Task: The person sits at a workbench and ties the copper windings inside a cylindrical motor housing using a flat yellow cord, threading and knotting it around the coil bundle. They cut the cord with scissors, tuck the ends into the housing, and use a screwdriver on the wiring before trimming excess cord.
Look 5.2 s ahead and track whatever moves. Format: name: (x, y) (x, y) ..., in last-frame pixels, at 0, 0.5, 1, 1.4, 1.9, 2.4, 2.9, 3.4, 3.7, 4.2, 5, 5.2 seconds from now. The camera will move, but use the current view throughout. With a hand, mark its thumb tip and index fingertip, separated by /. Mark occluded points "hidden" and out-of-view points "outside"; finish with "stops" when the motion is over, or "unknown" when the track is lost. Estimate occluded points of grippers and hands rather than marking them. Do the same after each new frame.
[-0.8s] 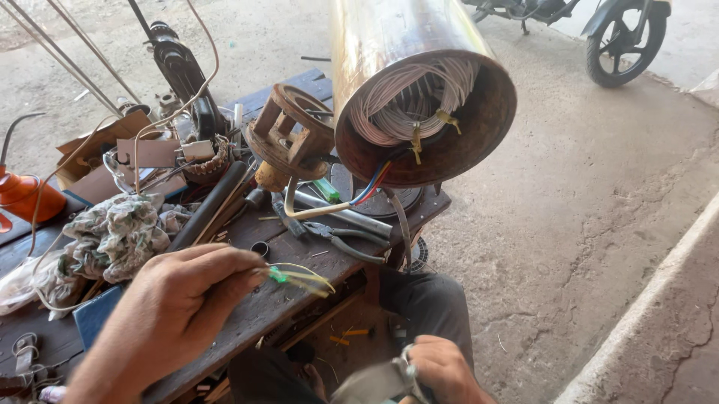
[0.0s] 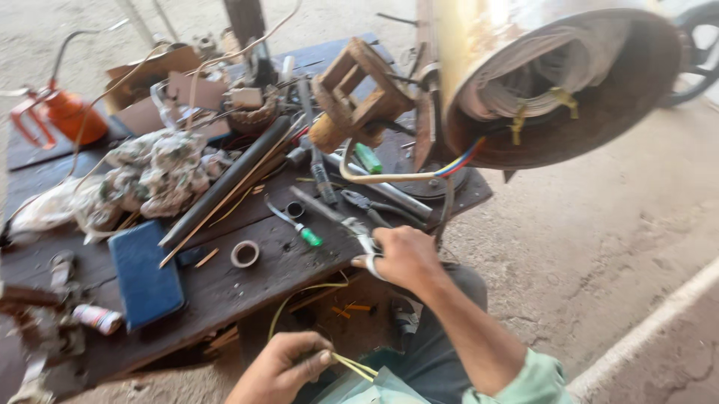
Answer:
metal scissors with silver handles: (351, 227) (384, 228) stops
flat yellow cord: (331, 356) (322, 338) (341, 338) (333, 334) (412, 229) (544, 113) (542, 100) (525, 88) (521, 83) (419, 122) (464, 125) (447, 135)
cylindrical motor housing with windings and cable: (545, 62) (545, 62) (545, 62) (545, 62) (545, 62) (569, 35) (564, 50) (557, 42) (560, 41) (562, 48) (539, 67) (540, 66)
left hand: (330, 358)/(332, 359) (323, 338)/(325, 340) (348, 332)/(347, 333) (347, 329)/(346, 330) (427, 226)/(406, 164) (533, 18)/outside (520, 38)/outside (518, 34)/(532, 3) (522, 31)/outside (449, 108)/(489, 12) (467, 105)/(465, 18) (466, 123)/(439, 52)
right hand: (354, 262)/(379, 250) (404, 237)/(407, 230) (610, 78)/(675, 61) (591, 93)/(594, 79) (571, 55)/(646, 49) (586, 49)/(639, 34) (598, 50)/(632, 41) (545, 74)/(585, 55) (552, 75)/(596, 53) (600, 155)/(620, 165) (561, 143)/(654, 106) (536, 125)/(626, 83)

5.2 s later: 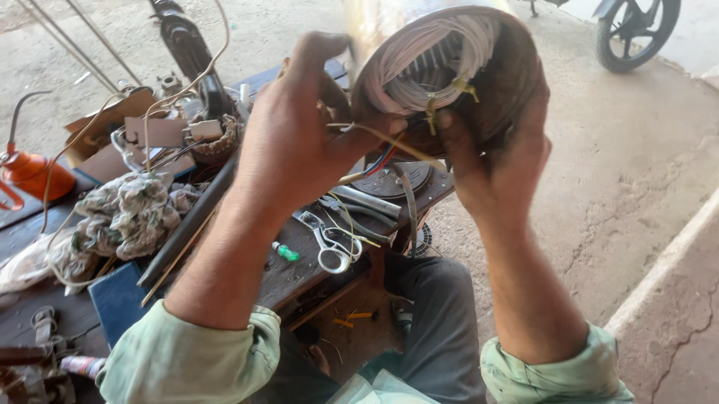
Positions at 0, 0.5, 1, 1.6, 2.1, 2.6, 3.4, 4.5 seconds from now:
flat yellow cord: (371, 132) (260, 213) (315, 236) (348, 215) (322, 189) (305, 208) (322, 181) (347, 299)
cylindrical motor housing with windings and cable: (436, 56) (429, 48) (429, 48) (417, 60) (428, 67) (440, 72) (435, 72) (428, 63)
left hand: (386, 118)/(344, 59) (264, 208)/(261, 200) (327, 219)/(312, 182) (354, 194)/(336, 159) (326, 166)/(323, 158) (301, 195)/(304, 162) (321, 167)/(322, 155) (351, 324)/(367, 325)
right hand: (453, 110)/(516, 59) (437, 177)/(464, 141) (428, 196)/(433, 194) (449, 74)/(447, 12) (503, 34)/(498, 35) (533, 58)/(544, 59) (508, 86)/(537, 37) (376, 282)/(377, 267)

